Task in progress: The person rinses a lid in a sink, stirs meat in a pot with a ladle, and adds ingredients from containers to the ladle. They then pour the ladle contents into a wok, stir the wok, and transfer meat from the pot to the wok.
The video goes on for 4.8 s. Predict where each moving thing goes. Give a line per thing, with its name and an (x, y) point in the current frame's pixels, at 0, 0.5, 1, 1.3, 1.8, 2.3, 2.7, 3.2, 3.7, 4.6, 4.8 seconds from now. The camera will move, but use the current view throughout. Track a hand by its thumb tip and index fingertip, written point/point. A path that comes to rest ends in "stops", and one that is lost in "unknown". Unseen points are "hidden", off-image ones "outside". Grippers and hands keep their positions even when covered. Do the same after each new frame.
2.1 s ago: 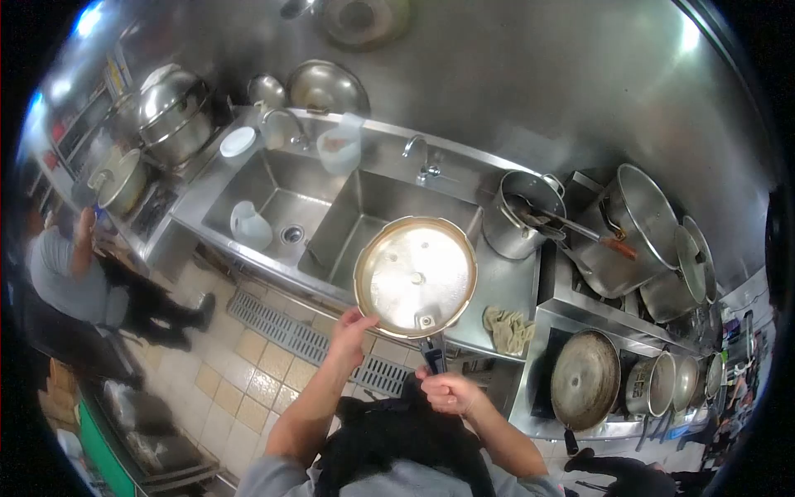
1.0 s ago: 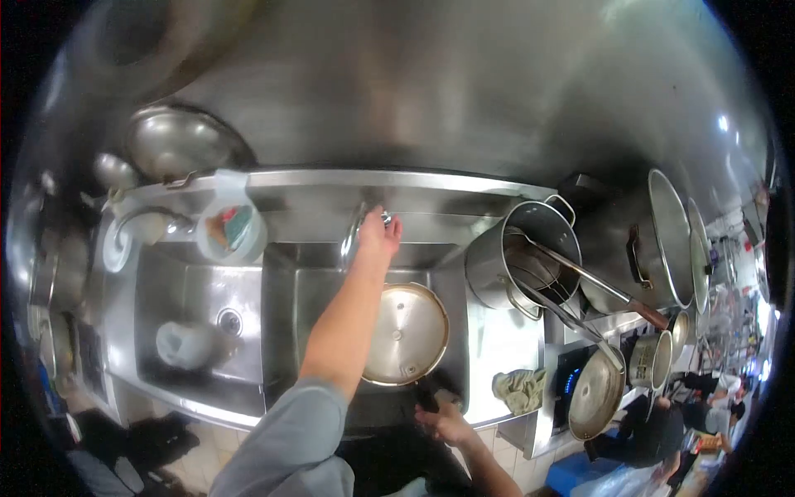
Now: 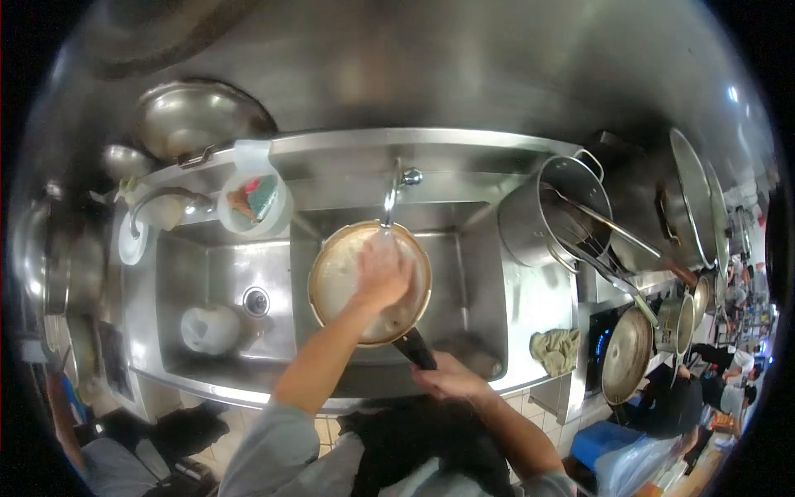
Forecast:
pressure cooker lid with black handle: (368, 286) (402, 262) (398, 291) (393, 305) (440, 301) (509, 330) (534, 309) (544, 312) stops
left hand: (404, 258)/(386, 235) (440, 321)/(446, 293) (398, 240)/(416, 214) (388, 261)/(404, 256) (445, 311)/(468, 310) (476, 345)/(474, 304) (516, 337)/(515, 304) (432, 265)/(416, 252) (388, 273)/(388, 252) (409, 170)/(413, 173) (406, 164)/(410, 178)
right hand: (415, 372)/(416, 368) (429, 367)/(432, 360) (429, 381)/(430, 374) (440, 372)/(452, 363) (470, 395)/(471, 389) (522, 423)/(532, 416) (525, 389)/(538, 382) (554, 370)/(564, 360) (382, 240)/(391, 224) (593, 265)/(590, 241) (634, 254)/(635, 237)

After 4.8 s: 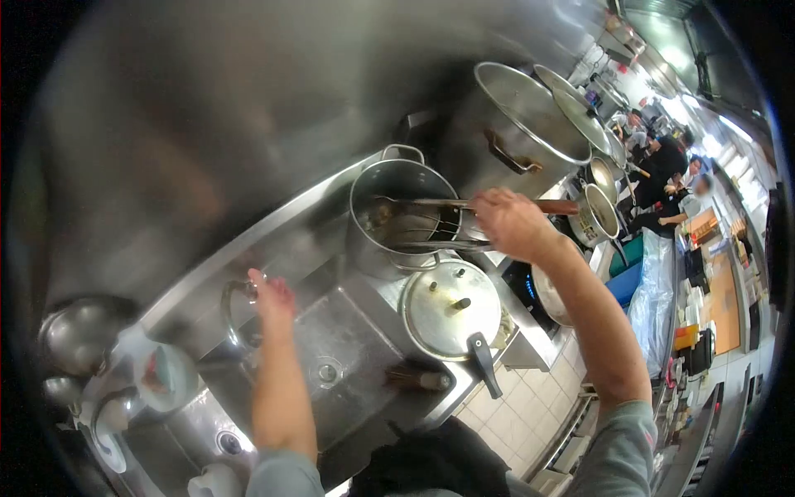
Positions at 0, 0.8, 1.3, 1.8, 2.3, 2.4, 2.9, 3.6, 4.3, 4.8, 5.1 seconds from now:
steel ladle with wooden handle: (462, 204) (508, 214) (625, 252) (634, 392) (622, 376) (629, 366) (645, 346) (641, 299) (630, 303) (617, 313) (609, 318)
left hand: (249, 269)/(263, 275) (295, 369)/(289, 365) (334, 403)/(332, 396) (592, 455)/(580, 436) (560, 404)/(549, 401) (546, 399)/(536, 400) (559, 370)/(549, 377) (572, 340)/(564, 341) (570, 313)/(561, 317) (560, 317)/(555, 319) (564, 312)/(561, 316)
right hand: (486, 223)/(479, 205) (570, 239)/(567, 227) (663, 330)/(671, 319) (623, 426)/(625, 420) (624, 401)/(621, 399) (630, 392)/(628, 391) (644, 368)/(644, 366) (653, 324)/(653, 320) (642, 322)/(641, 321) (629, 325)/(627, 325) (621, 328)/(619, 329)

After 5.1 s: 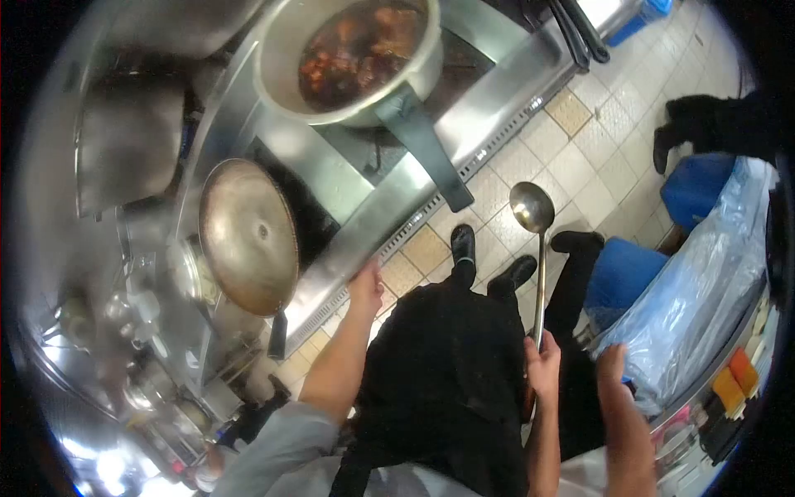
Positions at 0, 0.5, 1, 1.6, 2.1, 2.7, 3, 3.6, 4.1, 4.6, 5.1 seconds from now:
steel ladle with wooden handle: (540, 286) (535, 292) (536, 280) (535, 276) (569, 289) (460, 84) (393, 54) (404, 21) (397, 25) (399, 36) (383, 16)
left hand: (377, 254)/(371, 258) (375, 254)/(371, 257) (374, 260)/(370, 261) (374, 257)/(367, 258) (383, 329)/(376, 321) (369, 342)/(373, 330) (374, 355)/(374, 351) (418, 357)/(419, 346) (390, 344)/(392, 329) (407, 353)/(410, 344) (166, 169)/(135, 138)
right hand: (527, 337)/(529, 333) (522, 331)/(523, 329) (525, 323)/(526, 319) (527, 321)/(528, 317) (547, 366)/(551, 356) (489, 286)/(508, 217) (459, 161)/(463, 91) (478, 74)/(464, 33) (475, 88)/(478, 46) (463, 94)/(454, 45) (508, 184)/(484, 118)

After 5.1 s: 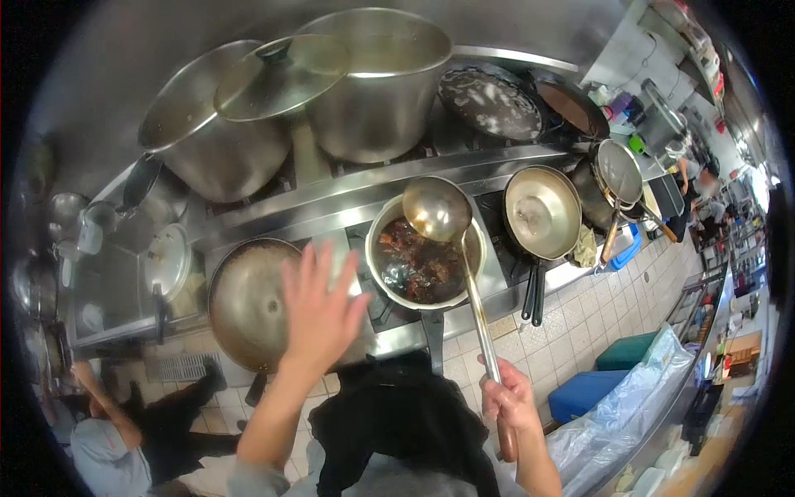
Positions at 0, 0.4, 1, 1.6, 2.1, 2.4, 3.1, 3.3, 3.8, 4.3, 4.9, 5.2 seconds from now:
steel ladle with wooden handle: (477, 308) (488, 324) (464, 288) (466, 290) (477, 287) (467, 295) (465, 309) (480, 315) (486, 328) (478, 327) (475, 329) (473, 335)
left hand: (362, 297)/(349, 256) (445, 282)/(434, 252) (238, 468)/outside (293, 388)/(308, 377) (292, 403)/(295, 388) (291, 411)/(289, 393) (297, 355)/(296, 338) (319, 312)/(316, 294) (409, 242)/(409, 233) (427, 242)/(417, 234) (436, 254)/(450, 246) (433, 259)/(449, 251)
right hand: (486, 381)/(483, 357) (493, 398)/(491, 373) (473, 342)/(477, 320) (480, 341)/(487, 317) (493, 325)/(503, 312) (474, 328)/(478, 332) (468, 334)/(463, 335) (488, 344)/(477, 344) (496, 381)/(482, 374) (485, 387)/(473, 376) (484, 387)/(470, 379) (482, 392)/(470, 384)

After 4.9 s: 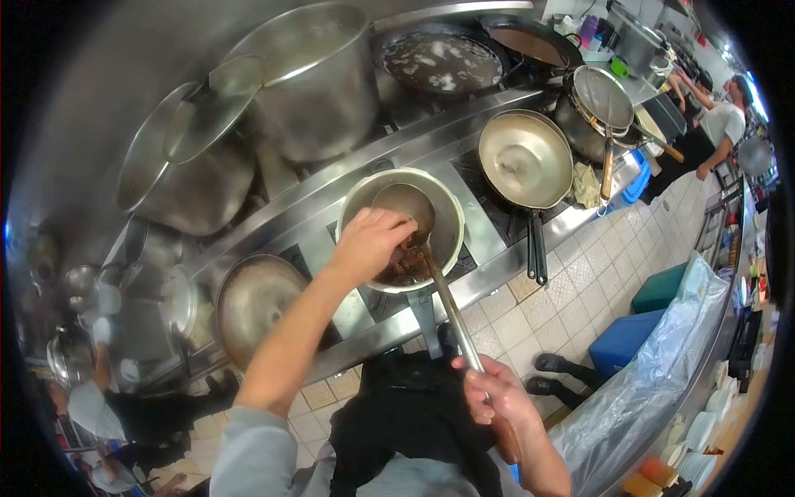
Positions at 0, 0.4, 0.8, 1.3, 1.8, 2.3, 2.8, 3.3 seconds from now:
steel ladle with wooden handle: (450, 306) (448, 314) (470, 290) (461, 291) (449, 299) (425, 280) (381, 254) (384, 264)
left hand: (395, 233)/(408, 221) (396, 239)/(412, 227) (305, 277)/(309, 253) (313, 366)/(308, 358) (309, 361)/(305, 350) (448, 320)/(457, 329) (428, 328)/(435, 316) unknown
right hand: (470, 370)/(456, 362) (468, 376)/(456, 367) (479, 342)/(482, 330) (474, 355)/(477, 337) (463, 351)/(459, 341) (455, 365)/(445, 355) (449, 333)/(451, 306) (456, 331)/(457, 298)

